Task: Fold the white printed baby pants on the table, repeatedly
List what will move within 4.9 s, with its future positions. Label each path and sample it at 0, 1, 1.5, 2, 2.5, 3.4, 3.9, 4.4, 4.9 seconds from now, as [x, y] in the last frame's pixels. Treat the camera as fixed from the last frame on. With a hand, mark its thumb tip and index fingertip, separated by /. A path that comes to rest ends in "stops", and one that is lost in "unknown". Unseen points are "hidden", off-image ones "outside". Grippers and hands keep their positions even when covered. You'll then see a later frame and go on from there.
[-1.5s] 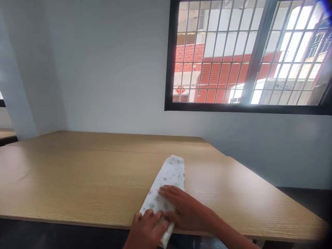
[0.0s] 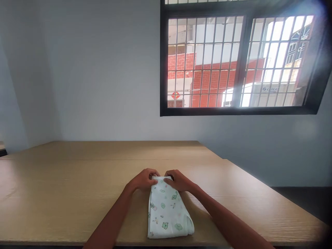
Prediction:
white printed baby pants: [168, 210] [162, 191] [165, 202] [165, 208] [168, 224] [165, 206] [163, 208] [167, 192] [165, 198]
left hand: [156, 182]/[159, 180] [171, 213]/[177, 197] [160, 206]/[156, 189] [159, 221]/[158, 196] outside/[164, 240] [157, 203]/[158, 196] [170, 217]/[161, 190] [164, 181]/[162, 173] [166, 188]/[161, 175]
right hand: [166, 179]/[166, 182] [165, 202]/[159, 191] [169, 220]/[165, 193] [182, 227]/[172, 199] [186, 237]/[176, 226] [174, 198]/[171, 191] [167, 206]/[164, 189] [161, 177]/[159, 174] [158, 182]/[160, 172]

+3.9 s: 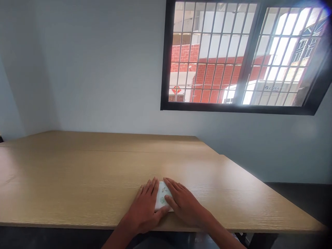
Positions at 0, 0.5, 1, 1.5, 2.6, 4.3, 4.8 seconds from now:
white printed baby pants: [162, 196] [166, 182] [164, 187] [162, 179] [168, 193] hidden hidden
left hand: [169, 205]/[160, 180] [164, 172]/[162, 165] [165, 179]/[161, 166] [165, 184]/[151, 168] [160, 190]/[164, 183] unknown
right hand: [166, 195]/[163, 179] [161, 168]/[158, 165] [158, 173]/[159, 163] [165, 180]/[167, 167] [175, 188]/[171, 179] unknown

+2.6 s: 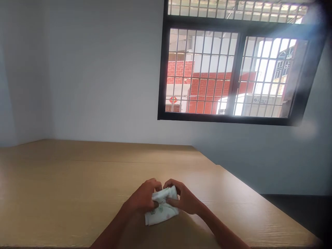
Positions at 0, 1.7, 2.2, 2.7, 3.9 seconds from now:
white printed baby pants: [162, 207] hidden hidden [179, 213] [145, 204]

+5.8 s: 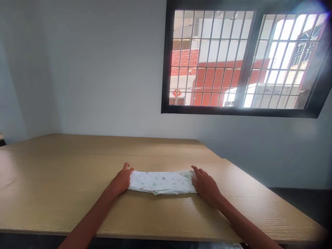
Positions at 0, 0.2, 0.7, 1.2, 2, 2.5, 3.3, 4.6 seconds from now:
left hand: [127, 176]/[134, 174] [154, 177]/[154, 174] [159, 184]/[154, 173] [160, 179]/[156, 169] [143, 183]/[135, 171] [164, 184]/[161, 171] [158, 179]/[155, 170] [144, 179]/[138, 169]
right hand: [196, 177]/[192, 168] [175, 172]/[172, 167] [167, 182]/[169, 172] [160, 169]/[160, 165] [170, 182]/[172, 171] [155, 177]/[154, 173] unknown

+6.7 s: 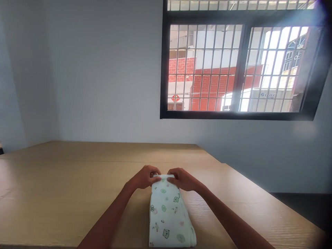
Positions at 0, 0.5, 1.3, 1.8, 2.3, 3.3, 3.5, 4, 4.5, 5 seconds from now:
white printed baby pants: [169, 213] [168, 215] [163, 198] [166, 224] [167, 212] [159, 200] [164, 206] [164, 188] [161, 185] [162, 184]
left hand: [161, 178]/[162, 180] [160, 183]/[161, 184] [164, 204]/[169, 193] outside/[156, 220] [158, 206]/[157, 211] [179, 213]/[179, 188] [173, 211]/[176, 189] [162, 182]/[159, 172] [153, 174]/[151, 167] [157, 179]/[152, 173]
right hand: [169, 178]/[170, 182] [167, 181]/[165, 183] [166, 203]/[160, 191] outside/[170, 224] [176, 204]/[178, 207] [159, 197]/[156, 182] [158, 194]/[156, 182] [161, 178]/[160, 170] [167, 173]/[168, 166] [163, 175]/[164, 171]

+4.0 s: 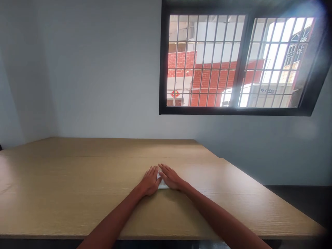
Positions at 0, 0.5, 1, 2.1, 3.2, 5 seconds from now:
white printed baby pants: [162, 181] [160, 178] [160, 178] [154, 178] [152, 176] [168, 196]
left hand: [160, 176]/[157, 166] [151, 168]/[150, 161] [155, 173]/[151, 167] [151, 192]/[156, 172] [149, 175]/[153, 169] [142, 167]/[144, 160]
right hand: [159, 172]/[158, 164] [165, 167]/[166, 160] [162, 169]/[162, 165] [164, 181]/[160, 184] [159, 177]/[160, 178] [186, 162]/[183, 160]

